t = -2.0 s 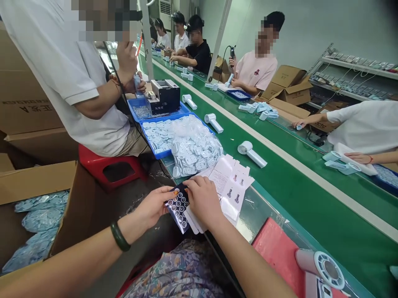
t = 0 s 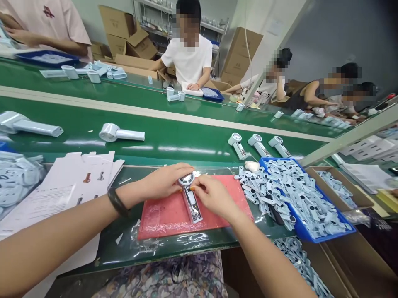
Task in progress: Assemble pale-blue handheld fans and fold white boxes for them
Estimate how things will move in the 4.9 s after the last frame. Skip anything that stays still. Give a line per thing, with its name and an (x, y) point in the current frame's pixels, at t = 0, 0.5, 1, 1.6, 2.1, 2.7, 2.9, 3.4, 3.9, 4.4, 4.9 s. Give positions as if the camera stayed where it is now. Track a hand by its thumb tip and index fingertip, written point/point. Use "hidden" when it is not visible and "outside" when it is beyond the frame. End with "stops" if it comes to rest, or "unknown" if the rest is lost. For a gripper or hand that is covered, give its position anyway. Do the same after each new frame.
pale-blue handheld fan: (190, 197) (189, 198) (190, 198) (231, 128) (235, 135) stops
pale-blue handheld fan: (121, 133) (121, 133) (121, 133) (121, 133) (134, 142) (197, 192) (193, 192) (192, 195) (193, 191) (186, 188) (194, 187)
pale-blue fan handle cover: hidden hidden hidden hidden (219, 194) (222, 196) (206, 190) (205, 196) (205, 192) (197, 195) (199, 195)
left hand: (183, 185)/(197, 176) (183, 184)/(195, 175) (180, 178)/(194, 181) (207, 131)/(218, 131) (136, 138)/(134, 136) (193, 189)/(195, 188) (199, 194)/(204, 187) (199, 194)/(202, 193) (194, 188)/(202, 185) (191, 188)/(202, 170) (190, 187)/(202, 170)
right hand: (194, 187)/(193, 192) (193, 187)/(193, 191) (212, 206)/(211, 209) (251, 179)/(254, 178) (223, 195)/(218, 193) (225, 200)/(220, 197) (210, 193)/(208, 190) (208, 196)/(204, 193) (209, 192)/(204, 192) (200, 191)/(198, 187) (198, 191)/(198, 193)

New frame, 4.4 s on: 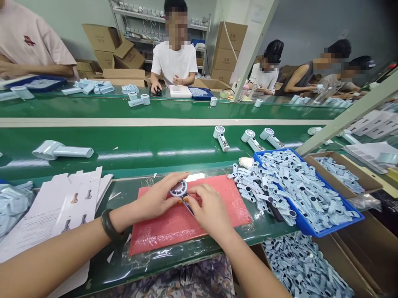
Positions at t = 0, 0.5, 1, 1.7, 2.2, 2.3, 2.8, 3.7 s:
pale-blue handheld fan: (182, 194) (192, 192) (200, 201) (198, 203) (185, 197) (182, 194) stops
pale-blue fan handle cover: (188, 202) (195, 201) (202, 201) (200, 201) (188, 198) (186, 193) (184, 189) (183, 190)
left hand: (180, 196)/(190, 176) (180, 195)/(191, 176) (181, 194)/(193, 176) (183, 199)/(196, 183) (184, 196)/(189, 197) (186, 197)/(191, 195) (190, 192)/(191, 190) (180, 206)/(189, 197)
right hand: (190, 198)/(188, 194) (189, 198)/(188, 200) (194, 193)/(193, 198) (195, 204)/(197, 198) (193, 205)/(193, 196) (193, 200)/(192, 195) (196, 193)/(192, 191) (195, 205)/(191, 188)

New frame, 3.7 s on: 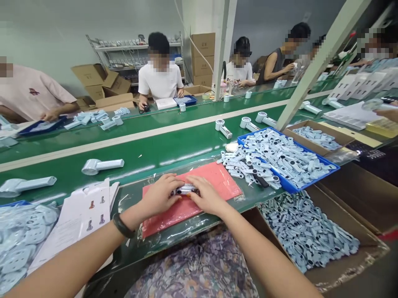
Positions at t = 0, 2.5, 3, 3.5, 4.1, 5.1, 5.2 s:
pale-blue handheld fan: (183, 190) (193, 131) stops
pale-blue handheld fan: (101, 166) (101, 166) (101, 166) (101, 166) (101, 166) (135, 160) (137, 160)
pale-blue fan handle cover: (186, 189) (196, 133) stops

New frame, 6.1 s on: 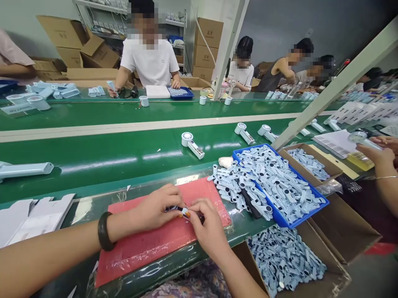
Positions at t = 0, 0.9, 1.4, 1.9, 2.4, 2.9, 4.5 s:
pale-blue handheld fan: (179, 210) (178, 205) (190, 165) (199, 137) stops
pale-blue fan handle cover: (186, 212) (176, 203) (191, 167) (202, 140) stops
pale-blue fan handle cover: hidden hidden hidden (236, 192) (228, 193) (225, 197) hidden
left hand: (184, 211)/(185, 213) (165, 192)/(174, 194) unknown
right hand: (191, 212)/(188, 214) (225, 213)/(222, 202) (239, 183)/(240, 181) (230, 201)/(228, 191) (231, 203)/(227, 202) (232, 208)/(227, 207) (212, 205)/(216, 203)

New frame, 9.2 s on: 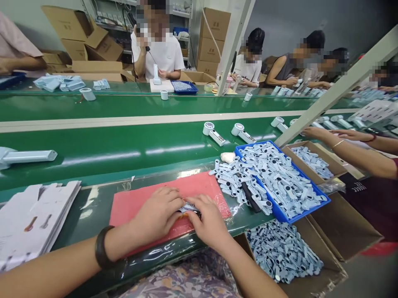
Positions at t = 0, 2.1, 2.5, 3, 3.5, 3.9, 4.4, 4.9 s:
pale-blue handheld fan: (185, 208) (189, 136) stops
pale-blue handheld fan: (22, 156) hidden (188, 200) (183, 199) (186, 213) (186, 214) (177, 156) (173, 138)
pale-blue fan handle cover: (188, 207) (188, 138) stops
pale-blue fan handle cover: hidden (203, 196) (197, 196) (188, 201) (188, 212) (186, 214) (176, 155) (175, 141)
pale-blue fan handle cover: hidden hidden hidden hidden hidden hidden (215, 176) (204, 184)
right hand: (189, 212)/(185, 202) (210, 200)/(203, 197) (205, 197)/(200, 198) (193, 202)/(191, 202) (187, 218)/(185, 203) (185, 220)/(184, 203) (212, 184)/(208, 175) (206, 184)/(202, 181)

